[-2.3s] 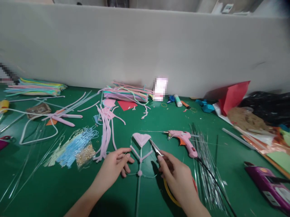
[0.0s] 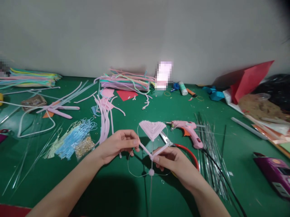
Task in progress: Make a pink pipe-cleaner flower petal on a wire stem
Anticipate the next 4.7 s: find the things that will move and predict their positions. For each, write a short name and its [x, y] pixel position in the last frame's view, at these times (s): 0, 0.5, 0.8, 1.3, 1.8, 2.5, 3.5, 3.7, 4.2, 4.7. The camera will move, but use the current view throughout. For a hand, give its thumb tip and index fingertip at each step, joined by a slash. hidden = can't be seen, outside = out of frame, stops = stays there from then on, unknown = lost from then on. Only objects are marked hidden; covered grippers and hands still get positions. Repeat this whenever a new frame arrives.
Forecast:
left hand: [141, 143]/[138, 144] [141, 143]/[137, 146] [141, 141]/[137, 143] [140, 136]/[140, 139] [143, 137]/[144, 139] [142, 137]/[144, 138] [149, 149]/[150, 148] [148, 149]/[150, 148] [143, 139]/[147, 139] [141, 138]/[144, 139]
right hand: [152, 157]/[150, 159] [154, 158]/[152, 160] [153, 158]/[150, 159] [154, 152]/[150, 148] [157, 148]/[153, 146] [165, 140]/[157, 144] [165, 141]/[158, 143] [165, 142]/[158, 142] [164, 143]/[159, 145] [164, 140]/[164, 136]

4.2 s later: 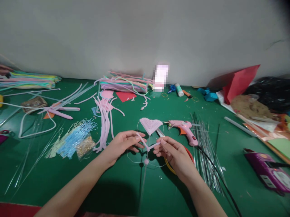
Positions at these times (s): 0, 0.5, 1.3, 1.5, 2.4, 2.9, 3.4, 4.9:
wire flower frame with pink pipe-cleaner petal: [148, 148] [149, 149] [146, 151] [143, 153] [143, 153] [143, 153] [143, 153] [143, 157]
long pink pipe cleaner: [112, 127] [112, 127] [112, 127] [109, 131] [123, 168] [193, 137] [203, 141] [173, 165]
left hand: [142, 137]/[146, 137] [140, 136]/[143, 137] [124, 124]/[124, 127] [114, 127]/[109, 132] [133, 157]/[128, 160] [131, 133]/[127, 135] [131, 129]/[132, 128] [140, 129]/[142, 131]
right hand: [161, 140]/[157, 142] [161, 138]/[161, 134] [153, 141]/[148, 141] [151, 144]/[151, 141] [151, 147]/[146, 146] [208, 136]/[201, 138] [217, 140]/[211, 138] unknown

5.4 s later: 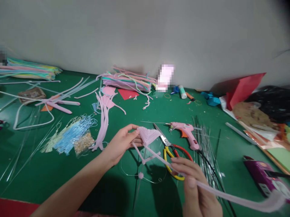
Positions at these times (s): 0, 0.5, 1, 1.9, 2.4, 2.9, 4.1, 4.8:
wire flower frame with pink pipe-cleaner petal: [145, 159] [145, 160] [145, 160] [144, 163] [143, 162] [142, 158] [142, 163] [143, 168]
long pink pipe cleaner: [195, 181] [167, 175] [176, 176] [169, 181] [193, 202] [178, 149] [166, 156] [168, 161]
left hand: [142, 130]/[143, 132] [142, 130]/[143, 132] [143, 130]/[143, 133] [144, 131]/[144, 135] [144, 131]/[141, 135] [140, 129]/[137, 133] [142, 131]/[142, 136] [144, 134]/[144, 139]
right hand: [184, 176]/[174, 166] [189, 151]/[179, 140] [187, 150]/[176, 143] [173, 133]/[167, 127] [188, 145]/[201, 131] [201, 161]/[211, 145] [171, 154]/[164, 150] [171, 162]/[166, 148]

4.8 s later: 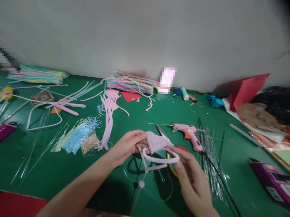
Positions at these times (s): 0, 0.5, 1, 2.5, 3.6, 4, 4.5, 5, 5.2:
wire flower frame with pink pipe-cleaner petal: [147, 167] [147, 166] [141, 162] [144, 163] [149, 164] [151, 165] [155, 165] stops
long pink pipe cleaner: [171, 161] [165, 148] [169, 152] [166, 154] [167, 157] [171, 158] [173, 159] stops
left hand: [147, 135]/[148, 139] [148, 134]/[147, 139] [144, 128]/[140, 133] [147, 133]/[147, 138] [148, 132]/[149, 136] [148, 133]/[150, 138] [148, 132]/[150, 134] [148, 131]/[147, 141] [143, 129]/[142, 124]
right hand: [174, 162]/[169, 149] [171, 156]/[175, 144] [199, 165]/[195, 163] [156, 157]/[153, 155] [148, 158]/[147, 157] [152, 156]/[153, 160] [155, 151]/[158, 157] stops

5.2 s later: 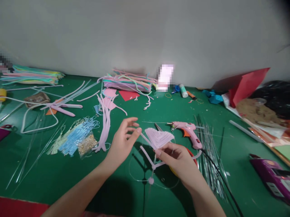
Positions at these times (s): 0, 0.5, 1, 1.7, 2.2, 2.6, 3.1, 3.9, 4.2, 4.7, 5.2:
wire flower frame with pink pipe-cleaner petal: [154, 165] [155, 162] [157, 162] [157, 163] [157, 157] [158, 158] [157, 156] [143, 132] [149, 135] [149, 141] [152, 140]
long pink pipe cleaner: [172, 159] [173, 158] [173, 159] [175, 159] [176, 161] [182, 169] [181, 156] [166, 153] [171, 160] [174, 154] [175, 145]
left hand: [140, 129]/[140, 124] [146, 140]/[145, 141] [150, 142]/[148, 149] [149, 141]/[151, 139] [154, 149]/[156, 147] [153, 148]/[156, 148] [152, 146]/[157, 149] [143, 126]/[143, 127] [148, 132]/[150, 133] [150, 138]/[152, 139] [155, 139]/[155, 140]
right hand: [155, 150]/[157, 156] [156, 149]/[158, 153] [156, 149]/[159, 151] [158, 148]/[161, 155] [160, 144]/[159, 155] [159, 151]/[156, 154] [159, 150]/[159, 154] [161, 152]/[161, 141] [159, 143]/[156, 145] [167, 145]/[163, 147] [163, 143]/[180, 125]

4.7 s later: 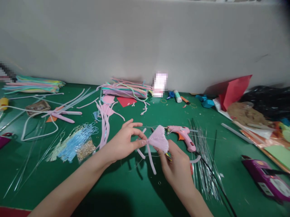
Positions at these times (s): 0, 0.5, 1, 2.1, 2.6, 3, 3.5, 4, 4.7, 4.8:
wire flower frame with pink pipe-cleaner petal: [145, 145] [148, 144] [151, 145] [152, 145] [150, 147] [151, 149] [155, 156] [153, 153] [153, 155] [153, 157]
long pink pipe cleaner: [168, 157] [168, 148] [172, 172] [172, 171] [185, 178] [199, 176] [204, 155] [196, 151] [205, 160] [198, 155]
left hand: [145, 142]/[147, 143] [150, 143]/[150, 144] [153, 148]/[155, 142] [147, 123]/[145, 129] [144, 131]/[144, 135] [142, 134]/[143, 138] [148, 158]/[155, 147] [151, 145]/[152, 148] stops
right hand: [161, 148]/[157, 150] [157, 146]/[171, 129] [159, 146]/[159, 145] [162, 152]/[196, 135] [173, 157]/[159, 145] [161, 154]/[158, 141] [161, 145]/[160, 146] [157, 147]/[156, 147] [158, 144]/[153, 146] [158, 145]/[152, 146]

